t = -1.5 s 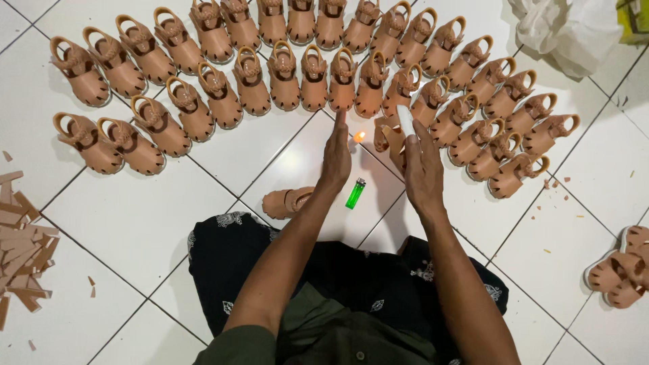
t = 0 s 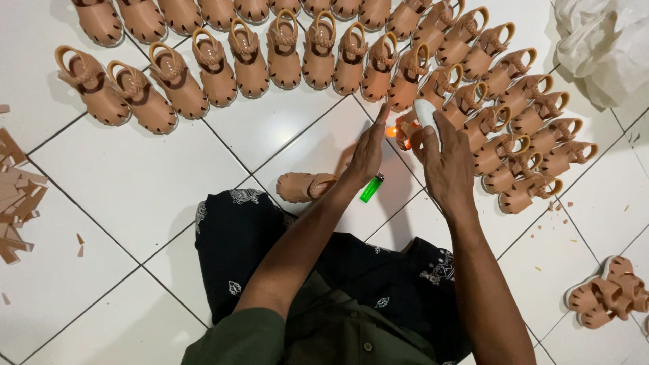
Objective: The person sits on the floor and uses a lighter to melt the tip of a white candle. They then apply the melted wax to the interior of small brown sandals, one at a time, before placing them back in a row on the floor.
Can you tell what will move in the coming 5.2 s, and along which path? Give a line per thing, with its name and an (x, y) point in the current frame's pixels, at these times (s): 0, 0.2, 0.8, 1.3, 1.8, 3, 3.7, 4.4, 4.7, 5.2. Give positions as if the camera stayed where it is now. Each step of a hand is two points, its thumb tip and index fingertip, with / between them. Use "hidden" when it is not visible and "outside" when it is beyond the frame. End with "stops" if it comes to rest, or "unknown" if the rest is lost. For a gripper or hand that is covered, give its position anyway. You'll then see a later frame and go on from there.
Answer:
small brown sandal with white sole: (417, 128) (418, 129) (423, 117) (419, 121) (413, 164) (377, 225) (412, 234) (413, 234) (400, 225) (420, 232)
left hand: (381, 115)/(389, 96) (381, 115)/(391, 96) (368, 104)/(381, 92) unknown
right hand: (430, 129)/(439, 115) (430, 130)/(438, 117) (411, 142)/(444, 104) (414, 142)/(441, 107) (408, 189)/(445, 156) (418, 223)/(414, 203) (413, 228)/(413, 223) (411, 230)/(411, 228) (421, 214)/(408, 218) (407, 229)/(414, 209)

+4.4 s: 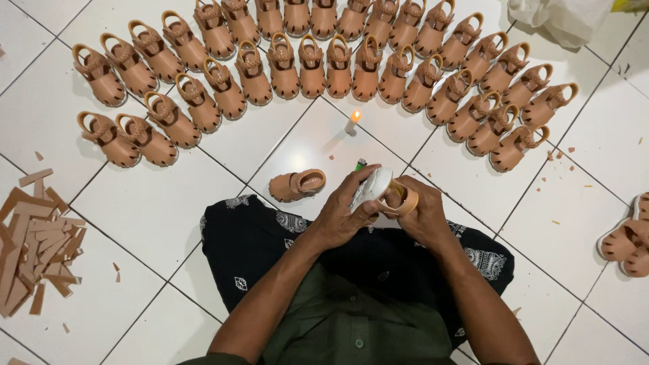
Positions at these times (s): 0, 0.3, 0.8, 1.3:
small brown sandal with white sole: (383, 196) (377, 195) (407, 202) (399, 183)
left hand: (375, 203)/(379, 170) (363, 188)/(373, 167) (361, 186)/(360, 170) (305, 201)/(298, 172)
right hand: (383, 194)/(386, 193) (395, 180)/(388, 189) (392, 201)/(398, 183) (393, 199)/(409, 165)

